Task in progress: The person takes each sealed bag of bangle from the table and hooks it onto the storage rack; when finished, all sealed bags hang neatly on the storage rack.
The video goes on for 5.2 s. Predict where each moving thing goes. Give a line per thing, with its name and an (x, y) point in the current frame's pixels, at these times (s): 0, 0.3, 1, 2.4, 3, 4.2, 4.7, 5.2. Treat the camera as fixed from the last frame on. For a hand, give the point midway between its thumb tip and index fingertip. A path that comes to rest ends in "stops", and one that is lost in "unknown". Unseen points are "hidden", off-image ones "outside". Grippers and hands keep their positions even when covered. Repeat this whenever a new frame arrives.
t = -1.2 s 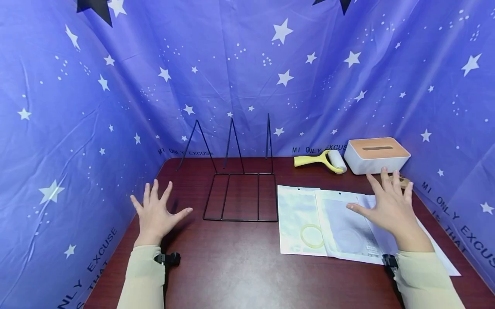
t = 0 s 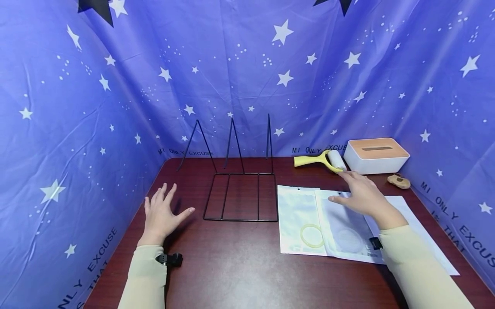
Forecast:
sealed bag with yellow bangle: (302, 221) (302, 221) (302, 221) (302, 221) (301, 220) (296, 205) stops
left hand: (186, 197) (188, 198) (195, 202) (211, 213) stops
right hand: (339, 185) (330, 183) (317, 183) (308, 192) (309, 191) (309, 172) (314, 173) (315, 179)

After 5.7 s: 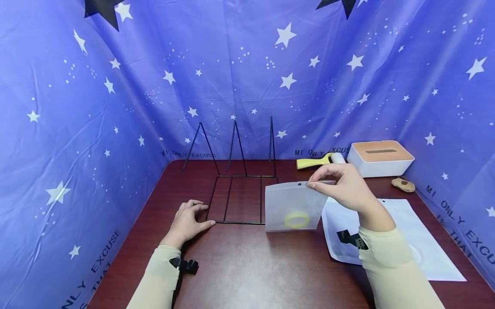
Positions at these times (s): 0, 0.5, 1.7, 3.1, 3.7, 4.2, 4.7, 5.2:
sealed bag with yellow bangle: (294, 207) (290, 206) (270, 204) (243, 206) (233, 201) (223, 204) (214, 200) (207, 197)
left hand: (213, 216) (213, 216) (217, 213) (224, 219) (214, 215) (205, 214) (197, 212) (190, 207)
right hand: (315, 185) (312, 181) (289, 178) (262, 184) (261, 185) (253, 188) (239, 185) (230, 180)

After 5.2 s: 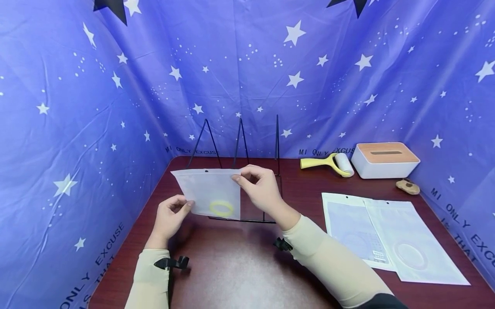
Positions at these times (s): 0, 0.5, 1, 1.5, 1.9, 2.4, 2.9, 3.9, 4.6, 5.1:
sealed bag with yellow bangle: (212, 194) (202, 194) (195, 194) (193, 193) (194, 191) (196, 185) (197, 181) (201, 170) (203, 161) (206, 155)
left hand: (195, 204) (184, 202) (179, 201) (177, 200) (177, 200) (179, 196) (179, 191) (185, 181) (186, 171) (189, 166)
right hand: (236, 178) (225, 179) (218, 176) (215, 174) (216, 173) (219, 169) (219, 164) (222, 150) (226, 141) (228, 135)

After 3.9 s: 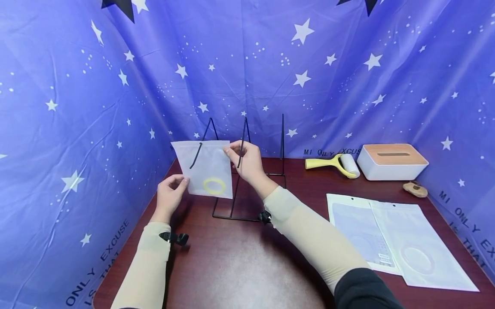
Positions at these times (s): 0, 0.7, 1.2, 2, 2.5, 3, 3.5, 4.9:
sealed bag with yellow bangle: (206, 169) (208, 159) (211, 154) stops
left hand: (189, 179) (191, 169) (194, 164) (195, 162) (194, 161) (192, 165) (197, 174) (217, 203)
right hand: (227, 149) (231, 140) (234, 134) (234, 132) (234, 134) (237, 136) (247, 154) (312, 177)

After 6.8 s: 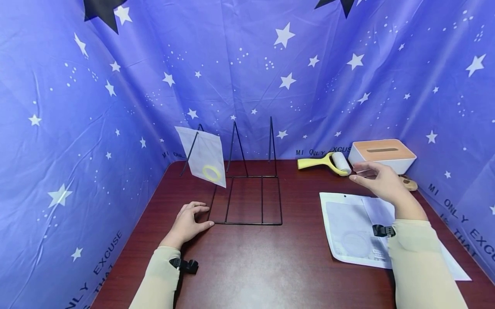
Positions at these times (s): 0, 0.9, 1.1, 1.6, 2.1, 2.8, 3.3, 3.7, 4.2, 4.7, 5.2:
sealed bag with pale lavender bangle: (354, 229) (354, 229) (354, 229) (354, 229) (355, 229) (348, 219) (338, 213) (339, 213) (336, 209) (333, 201) (328, 203)
right hand: (358, 173) (356, 188) (357, 190) (355, 196) (355, 195) (355, 186) (354, 180) (355, 177) stops

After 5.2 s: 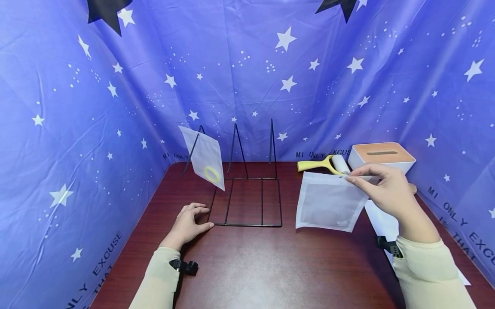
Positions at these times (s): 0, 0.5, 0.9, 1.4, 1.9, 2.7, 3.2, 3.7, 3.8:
sealed bag with pale lavender bangle: (330, 203) (325, 200) (318, 201) (308, 201) (295, 203) (273, 205) (262, 203) (257, 207) (255, 209)
left hand: (214, 219) (213, 218) (213, 218) (214, 214) (222, 211) (240, 219) stops
right hand: (355, 178) (351, 176) (342, 177) (330, 178) (314, 181) (290, 181) (280, 181) (273, 185) (272, 185)

